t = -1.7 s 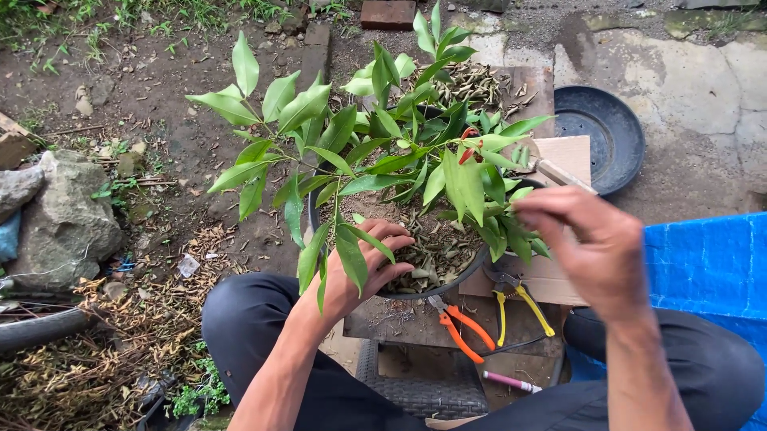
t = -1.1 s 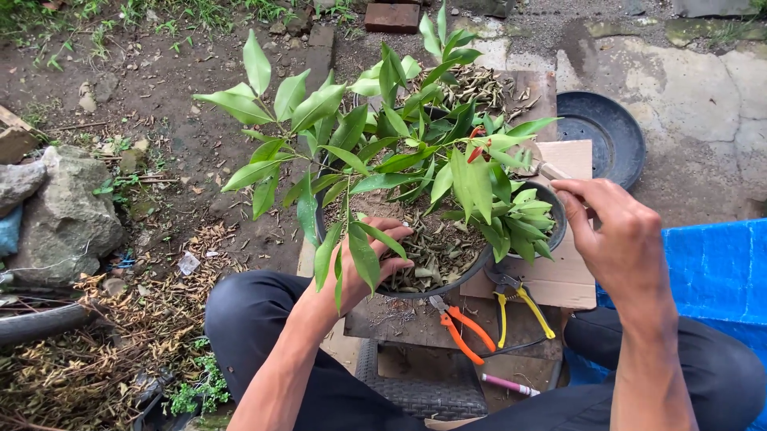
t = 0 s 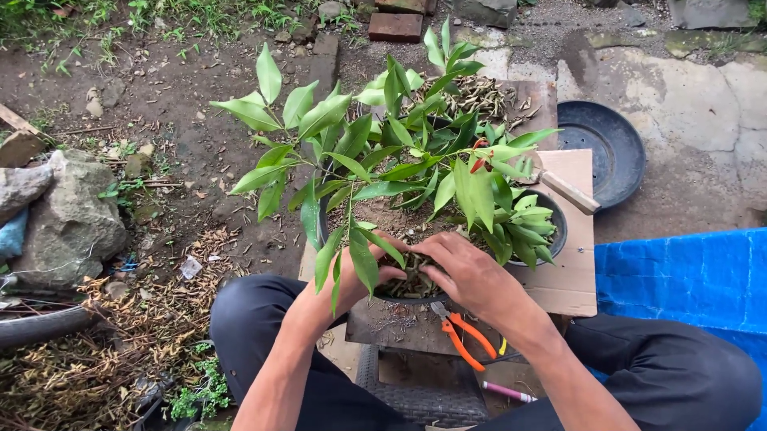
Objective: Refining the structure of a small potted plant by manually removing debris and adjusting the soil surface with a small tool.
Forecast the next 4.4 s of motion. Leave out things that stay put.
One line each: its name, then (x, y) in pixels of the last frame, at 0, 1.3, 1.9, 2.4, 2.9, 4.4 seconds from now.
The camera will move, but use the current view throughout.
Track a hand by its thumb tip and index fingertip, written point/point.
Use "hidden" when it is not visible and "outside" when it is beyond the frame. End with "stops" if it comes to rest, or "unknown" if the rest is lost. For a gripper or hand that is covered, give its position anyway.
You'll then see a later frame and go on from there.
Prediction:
clump of dried leaves: (413, 272) (413, 274) (411, 275) (409, 276) (409, 276) (429, 263)
left hand: (402, 282)/(403, 252) (405, 281)/(410, 240) (410, 272)/(415, 233) (405, 277)/(414, 243) (393, 268)/(396, 254) (401, 265)/(392, 251)
right hand: (419, 273)/(414, 250) (421, 276)/(416, 257) (424, 271)/(417, 260) (421, 272)/(415, 257) (421, 270)/(416, 261) (548, 217)/(550, 203)

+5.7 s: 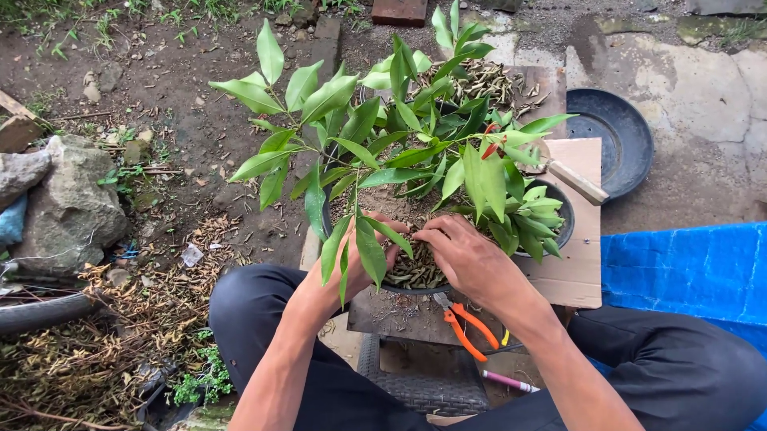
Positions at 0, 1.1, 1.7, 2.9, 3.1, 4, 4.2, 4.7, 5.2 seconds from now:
left hand: (393, 251)/(408, 234) (357, 225)/(370, 210) (359, 233)/(375, 225) (406, 277)/(410, 241) (405, 268)/(410, 236) (406, 278)/(411, 238) (400, 283)/(409, 236) (406, 264)/(411, 230) (406, 275)/(411, 245)
right hand: (434, 249)/(415, 236) (432, 250)/(417, 238) (428, 263)/(428, 243) (426, 272)/(418, 242) (426, 261)/(419, 235) (432, 270)/(427, 236) (435, 277)/(426, 238) (431, 264)/(417, 233) (433, 261)/(425, 239)

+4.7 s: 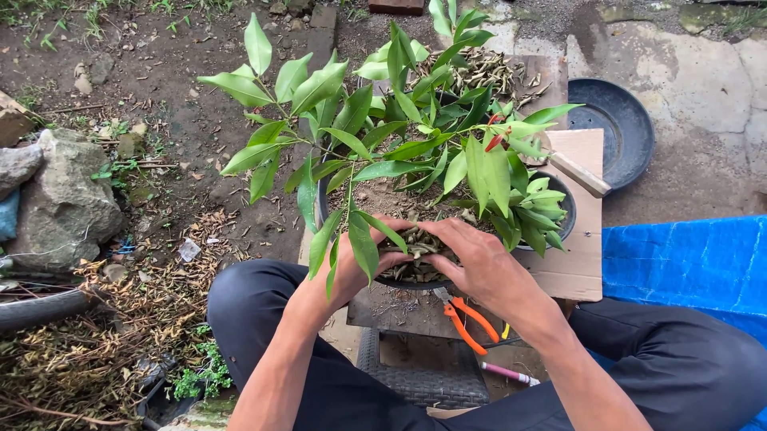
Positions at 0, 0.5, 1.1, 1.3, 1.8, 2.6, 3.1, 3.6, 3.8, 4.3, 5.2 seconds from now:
clump of dried leaves: (417, 250) (421, 258) (414, 259) (408, 262) (408, 263) (446, 249) (446, 249) (446, 249) (446, 249) (436, 259) (435, 258)
left hand: (408, 259)/(412, 225) (407, 270)/(413, 239) (395, 245)/(406, 236) (388, 256)/(397, 244) (393, 259)/(396, 240) (412, 265)/(413, 230) (437, 259)/(431, 216) (433, 265)/(424, 224) (434, 266)/(427, 230) (427, 254)/(429, 245) (411, 250)/(414, 248)
right hand: (433, 259)/(418, 227) (435, 256)/(426, 234) (426, 262)/(423, 243) (423, 265)/(419, 246) (419, 261)/(412, 247) (466, 236)/(451, 224) (568, 202)/(559, 189) (564, 195)/(563, 173) (479, 236)/(479, 228) (449, 233)/(423, 213) (447, 238)/(441, 227)

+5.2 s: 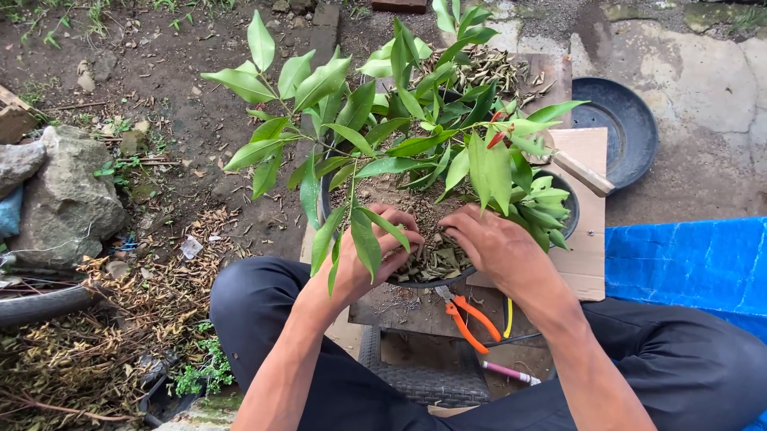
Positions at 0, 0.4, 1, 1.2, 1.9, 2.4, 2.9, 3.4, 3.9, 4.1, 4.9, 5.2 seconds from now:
clump of dried leaves: (437, 255) (436, 255) (422, 255) (422, 255) (416, 251) (423, 249) (427, 244) (426, 249) (423, 245) (421, 248) (418, 257) (412, 258)
left hand: (413, 247)/(417, 245) (412, 249)/(412, 248) (405, 241)/(410, 235) (399, 242)/(412, 227) (402, 265)/(410, 231) (410, 277)/(413, 232) (414, 258)/(419, 218) (407, 268)/(409, 219) (397, 259)/(404, 227) (390, 252)/(392, 232) (389, 230)/(406, 223) (389, 232)/(406, 226)
right hand: (449, 235)/(444, 224) (454, 239)/(452, 228) (437, 236)/(412, 212) (431, 232)/(410, 213) (424, 263)/(419, 233) (432, 268)/(426, 232) (441, 253)/(425, 218) (447, 265)/(441, 231) (438, 257)/(432, 221) (434, 255)/(432, 221) (425, 239)/(416, 225) (418, 243)/(408, 229)

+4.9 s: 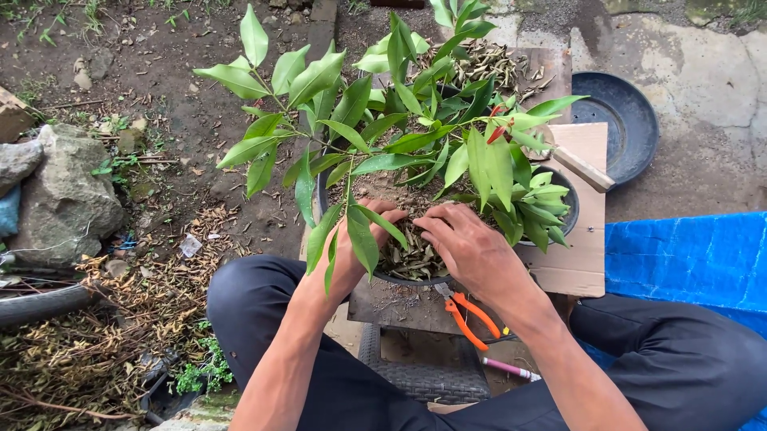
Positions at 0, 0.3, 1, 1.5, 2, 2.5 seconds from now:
left hand: (386, 228)/(403, 221) (387, 230)/(404, 224) (396, 242)/(411, 230) (400, 248)/(407, 227) (400, 254)/(401, 234) (396, 247)/(396, 241)

